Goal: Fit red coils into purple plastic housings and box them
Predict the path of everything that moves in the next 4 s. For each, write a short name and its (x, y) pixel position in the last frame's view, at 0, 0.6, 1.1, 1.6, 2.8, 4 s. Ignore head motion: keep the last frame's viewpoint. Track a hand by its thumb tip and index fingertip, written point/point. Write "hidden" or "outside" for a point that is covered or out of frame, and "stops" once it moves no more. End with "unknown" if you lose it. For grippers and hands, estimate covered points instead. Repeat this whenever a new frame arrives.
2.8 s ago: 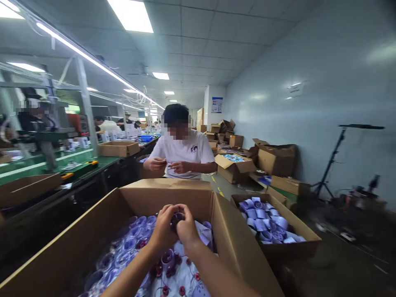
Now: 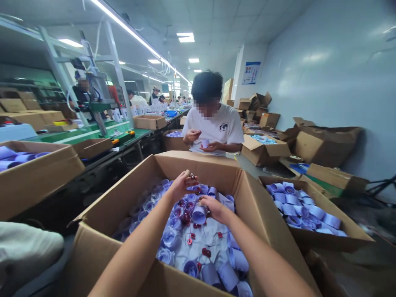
purple plastic housing: (199, 214) (205, 208) (205, 210) (198, 194) (193, 188) (196, 178)
red wire coil: (192, 177) (199, 179) (203, 188) (211, 187) (207, 185) (206, 187)
left hand: (190, 171)/(191, 176) (200, 174)/(201, 179) (214, 195)/(206, 182) (199, 178)/(202, 189) (197, 176)/(199, 178) (189, 168)/(196, 169)
right hand: (199, 205)/(198, 204) (203, 188)/(200, 192) (207, 184)/(206, 185) (207, 181)/(209, 181) (209, 182)/(207, 180) (206, 189)/(206, 186)

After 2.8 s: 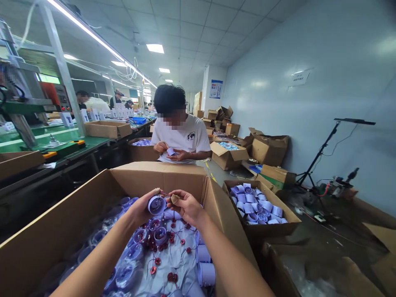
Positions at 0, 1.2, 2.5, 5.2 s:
purple plastic housing: (157, 205) (161, 194) (169, 195) hidden
left hand: (161, 191)/(164, 193) (152, 183)/(161, 183) (164, 185)/(170, 187) unknown
right hand: (172, 197)/(171, 195) (167, 206)/(168, 202) (173, 200)/(170, 199) (183, 214)/(186, 220)

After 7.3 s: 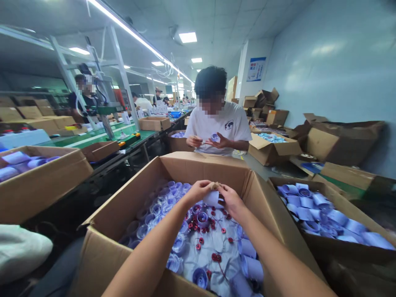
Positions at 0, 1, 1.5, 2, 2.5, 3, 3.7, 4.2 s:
purple plastic housing: (211, 198) (199, 186) (200, 183) (204, 182) (207, 183) (210, 186) (213, 190) (220, 193)
red wire coil: hidden (226, 184) (226, 182) (222, 183) (223, 183) (214, 187) hidden hidden
left hand: (218, 183)/(216, 190) (196, 171)/(204, 179) (205, 192)/(201, 177) (203, 190)/(208, 173) (202, 192)/(211, 178) (208, 195)/(217, 182) (208, 199)/(219, 186) (217, 202)/(223, 188)
right hand: (214, 184)/(216, 186) (223, 181)/(224, 177) (222, 180)/(223, 178) (216, 184)/(217, 182) (217, 186)/(216, 182) (214, 191)/(210, 182) (217, 191)/(211, 190) (214, 191)/(220, 186)

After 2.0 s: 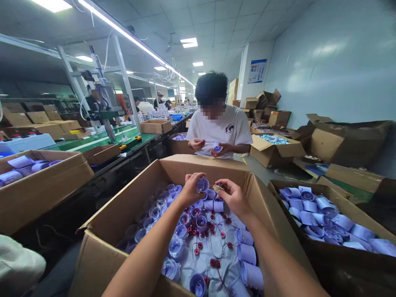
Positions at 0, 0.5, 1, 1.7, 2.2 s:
purple plastic housing: (202, 185) (205, 187) (208, 190) (211, 193) (218, 196)
red wire coil: (220, 186) (221, 186) (212, 190) hidden hidden
left hand: (201, 194)/(206, 176) (200, 196)/(210, 182) (206, 198)/(215, 186) (205, 203)/(216, 190) (215, 206)/(221, 192)
right hand: (213, 188)/(215, 185) (215, 189)/(214, 185) (212, 194)/(208, 185) (215, 194)/(209, 194) (212, 195)/(218, 189)

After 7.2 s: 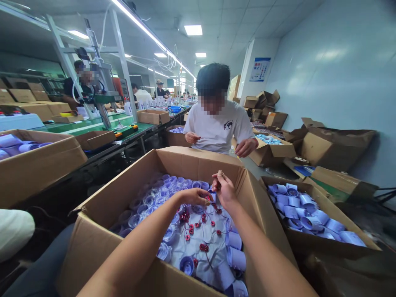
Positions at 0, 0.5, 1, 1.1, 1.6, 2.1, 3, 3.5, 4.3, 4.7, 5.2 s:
purple plastic housing: (203, 196) (200, 188) (196, 190) (197, 190) (198, 189) (202, 188) (196, 182) (197, 177) (200, 177) (204, 177) (208, 179)
red wire coil: (217, 186) (208, 190) (212, 190) (211, 192) (213, 186) (216, 180) (220, 180) (217, 176) (211, 181) (209, 181) hidden
left hand: (210, 205)/(213, 204) (208, 194)/(208, 195) (199, 204)/(200, 195) (202, 203)/(203, 196) (205, 192)/(207, 186) (204, 201)/(211, 180) (198, 181)/(209, 172) (198, 184)/(200, 171) (206, 184)/(202, 170) (205, 183)/(206, 172) (209, 184)/(211, 173)
right hand: (218, 171)/(214, 177) (203, 189)/(202, 188) (207, 180)/(210, 183) (206, 179)/(209, 184) (209, 174)/(212, 184) (214, 170)/(214, 177) (220, 172)/(221, 172) (217, 172)/(216, 173) (207, 179)/(209, 180) (205, 184)/(206, 180) (211, 182)/(207, 178)

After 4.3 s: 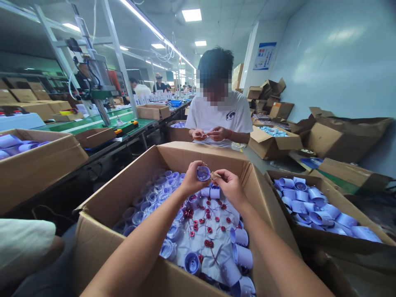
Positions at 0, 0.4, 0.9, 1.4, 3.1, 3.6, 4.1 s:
purple plastic housing: (203, 173) (206, 174) (211, 175) (211, 177) (255, 160) hidden hidden
left hand: (209, 180)/(204, 166) (207, 179)/(209, 168) (213, 180)/(214, 169) (215, 183)/(215, 172) unknown
right hand: (210, 176)/(212, 176) (208, 181)/(209, 176) (214, 178)/(210, 174) (217, 179)/(210, 175) (245, 165)/(236, 166) (202, 225)/(208, 218) (206, 192)/(208, 197)

